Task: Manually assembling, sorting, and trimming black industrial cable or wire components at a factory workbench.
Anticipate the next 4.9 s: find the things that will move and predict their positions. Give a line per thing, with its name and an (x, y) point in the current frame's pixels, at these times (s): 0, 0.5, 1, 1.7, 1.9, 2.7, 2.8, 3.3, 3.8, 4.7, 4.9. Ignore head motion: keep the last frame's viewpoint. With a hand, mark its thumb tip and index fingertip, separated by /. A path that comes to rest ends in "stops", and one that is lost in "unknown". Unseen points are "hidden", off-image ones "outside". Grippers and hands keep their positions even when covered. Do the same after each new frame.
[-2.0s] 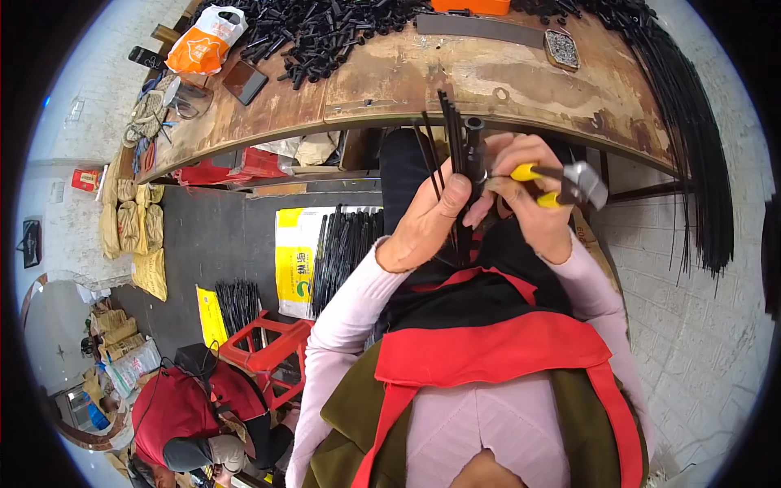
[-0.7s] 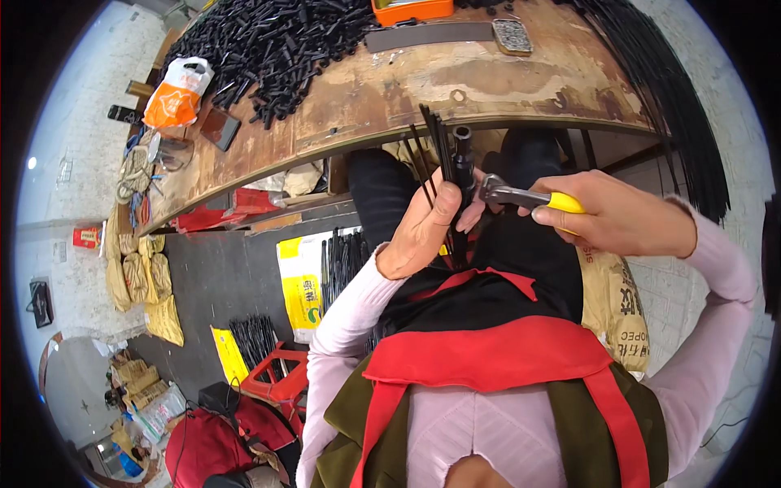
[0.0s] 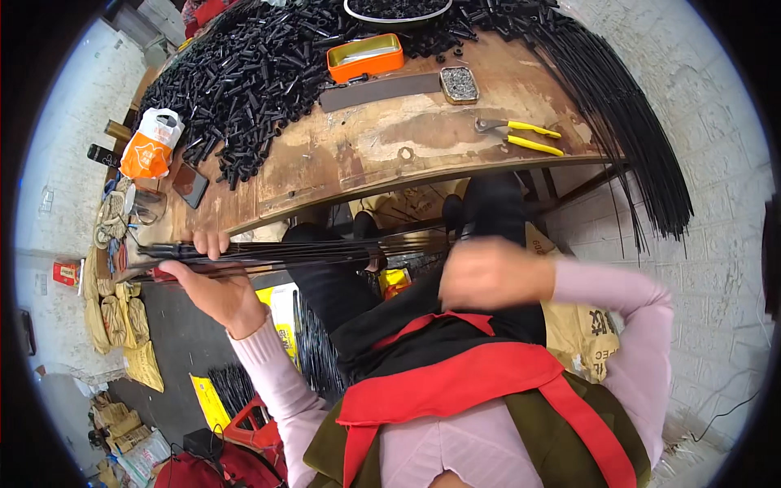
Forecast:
black umbrella rib bundle with runner: (299, 253) (478, 240) (431, 258) (422, 264) (423, 255) (415, 191) (420, 191) (446, 230) (437, 265) (512, 257) (527, 258)
black plastic notched cap: hidden hidden hidden hidden hidden hidden (453, 85) (461, 179) (463, 208) (537, 221) (557, 229)
left hand: (159, 265)/(188, 236) (384, 234)/(419, 232) (431, 246)/(423, 228) (424, 250)/(412, 236) (423, 250)/(424, 239) (416, 177)/(417, 172) (429, 176)/(429, 167) (462, 218)/(468, 190) (454, 240)/(461, 221) (513, 247)/(513, 232) (533, 250)/(535, 236)
right hand: (460, 304)/(451, 293) (538, 264)/(564, 221) (436, 243)/(441, 229) (438, 245)/(449, 228) (433, 243)/(446, 221) (464, 61)/(464, 56) (461, 87)/(457, 81) (472, 172)/(468, 169) (466, 203)/(465, 195) (532, 246)/(547, 222) (557, 257)/(570, 225)

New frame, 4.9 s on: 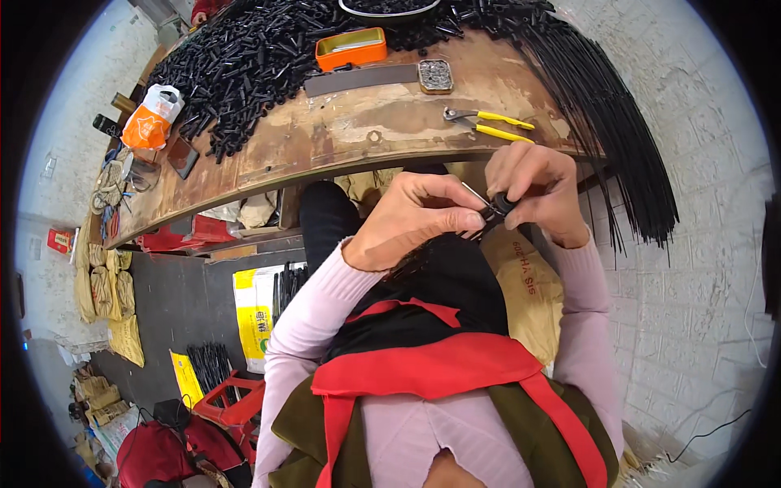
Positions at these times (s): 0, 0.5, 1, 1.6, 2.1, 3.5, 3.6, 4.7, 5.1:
yellow-handled pliers: (481, 121) (481, 121) (481, 121) (481, 121) (476, 123) (421, 230) (419, 239) (388, 210) (393, 207)
black umbrella rib bundle with runner: (470, 232) (449, 201) (358, 213) (340, 210) (321, 189) (348, 242) (351, 248) (337, 224) (344, 232)
black plastic notched cap: (502, 203) (417, 176) (340, 158) (316, 148) (305, 152) (340, 208) (342, 215) (322, 190) (328, 198)
left hand: (477, 224)/(483, 212) (465, 202)/(449, 178) (361, 185)/(328, 145) (321, 160)/(322, 132) (322, 157)/(322, 142) (356, 221)/(368, 196) (357, 226)/(371, 201) (339, 194)/(361, 174) (346, 209)/(359, 194)
right hand: (501, 231)/(517, 200) (458, 186)/(474, 170) (366, 217)/(368, 215) (337, 203)/(343, 202) (475, 137)/(484, 115) (418, 260)/(406, 226) (420, 281)/(409, 252) (416, 225)/(410, 204) (416, 235)/(406, 204)

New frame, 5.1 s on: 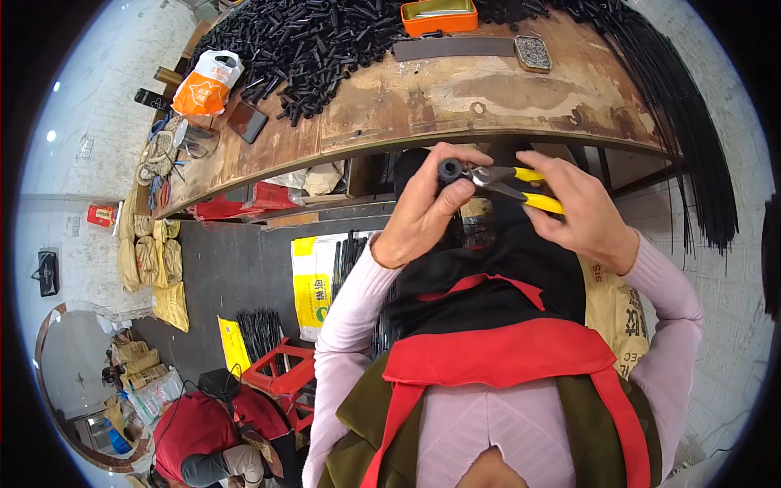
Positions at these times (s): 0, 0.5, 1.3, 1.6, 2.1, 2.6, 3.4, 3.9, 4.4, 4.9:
yellow-handled pliers: (515, 185) (522, 206) (524, 50) (522, 40) (555, 25) (570, 105) (564, 122) (501, 158) (495, 158) (500, 186)
black umbrella rib bundle with runner: (467, 207) (470, 212) (475, 179) (477, 172) (469, 199) (478, 201) (471, 206) (453, 216) (453, 214) (438, 200)
black plastic notched cap: (450, 170) (458, 173) (465, 151) (468, 146) (462, 166) (475, 155) (465, 161) (449, 175) (449, 172) (427, 158)
left hand: (475, 184)/(482, 169) (480, 187)/(470, 182) (476, 155)/(484, 138) (479, 150)/(489, 136) (463, 168)/(479, 134) (473, 160)/(499, 140) (463, 165)/(490, 146) (442, 180)/(475, 149) (447, 178)/(473, 147) (420, 161)/(459, 135)
right hand: (536, 217)/(526, 184) (531, 226)/(532, 236) (548, 69)/(539, 58) (540, 55)/(534, 47) (539, 58)/(536, 57) (527, 130)/(522, 117) (516, 159)/(515, 145) (476, 179)/(473, 175) (471, 178)/(470, 174) (508, 194)/(515, 196)

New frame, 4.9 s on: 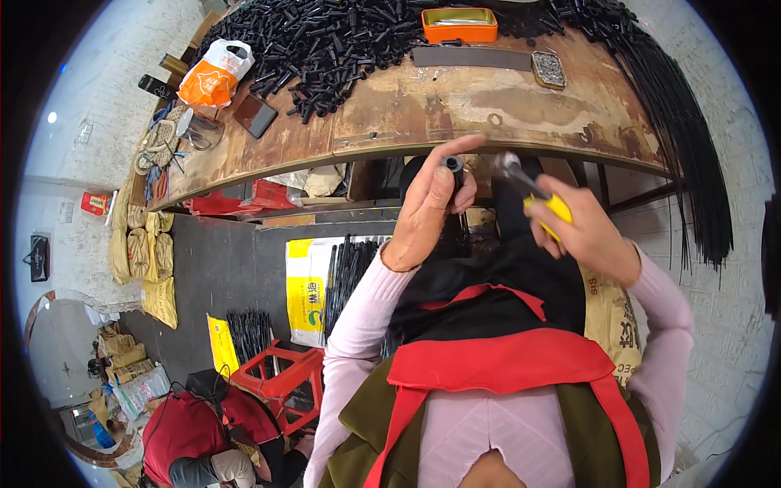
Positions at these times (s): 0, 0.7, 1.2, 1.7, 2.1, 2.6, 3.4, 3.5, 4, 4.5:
yellow-handled pliers: (537, 198) (565, 221) (584, 226) (622, 118) (623, 132) stops
black umbrella rib bundle with runner: (460, 207) (491, 224) (512, 229) hidden hidden hidden hidden hidden hidden hidden
black plastic notched cap: (451, 165) (487, 185) (508, 199) hidden hidden hidden hidden hidden hidden hidden
bunch of black umbrella ribs: hidden hidden hidden hidden hidden hidden (680, 35) hidden outside outside
left hand: (447, 167)/(482, 145) (490, 194)/(503, 203) (513, 202)/(524, 205) unknown
right hand: (527, 206)/(531, 208) (547, 236)/(553, 248) (567, 244)/(565, 241) (606, 127)/(618, 125) (662, 149)/(669, 143) (666, 140)/(671, 143) (686, 45)/(703, 70) (691, 37)/(707, 61) outside (635, 29)/(626, 30)

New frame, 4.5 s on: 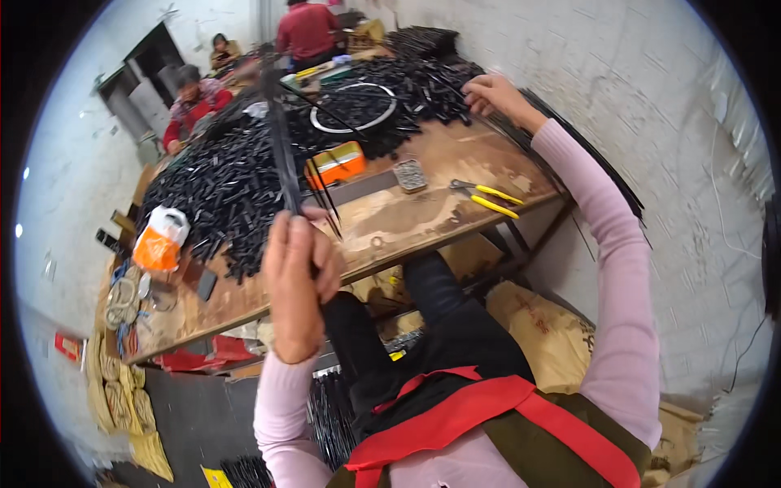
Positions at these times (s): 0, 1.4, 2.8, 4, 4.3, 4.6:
bunch of black umbrella ribs: (288, 177) (341, 244) (290, 257) (308, 234) (277, 221) (295, 219)
single black umbrella rib: hidden hidden (480, 103) (364, 203) (382, 195) (327, 164)
left hand: (300, 218)/(325, 216) (337, 278)/(377, 270) (298, 249)/(308, 240) (318, 233)/(329, 225) (290, 227)/(301, 222) (306, 227)/(321, 223)
right hand: (466, 97)/(461, 102) (303, 106)/(286, 142) outside (332, 108)/(345, 131) (346, 63)/(356, 85) (307, 99)/(323, 117)

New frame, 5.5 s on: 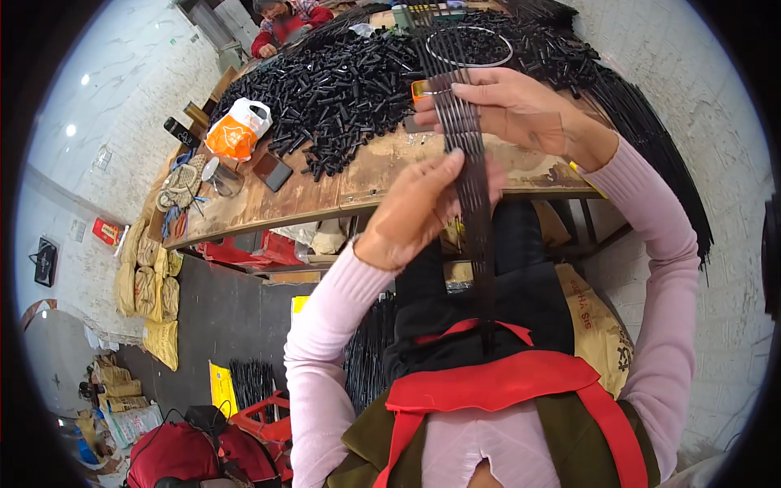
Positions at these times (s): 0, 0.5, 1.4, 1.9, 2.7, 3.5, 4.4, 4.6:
bunch of black umbrella ribs: (466, 159) (469, 147) (448, 162) (449, 148) (441, 145) (447, 152) stops
thin silver wire: hidden hidden hidden hidden hidden (476, 135) (461, 120) (455, 125)
left hand: (455, 152)/(485, 158) (442, 137)/(483, 142) (449, 152)/(456, 141) (453, 162)/(459, 147) (447, 128)/(450, 109) (450, 140)/(454, 119) (445, 132)/(453, 118) (453, 137)/(461, 123)
right hand: (454, 87)/(424, 95) (457, 121)/(443, 112) (452, 200)/(447, 190) (462, 110)/(466, 110) (483, 109)/(482, 108) (493, 150)/(478, 138) (500, 130)/(471, 112) (488, 130)/(467, 114)

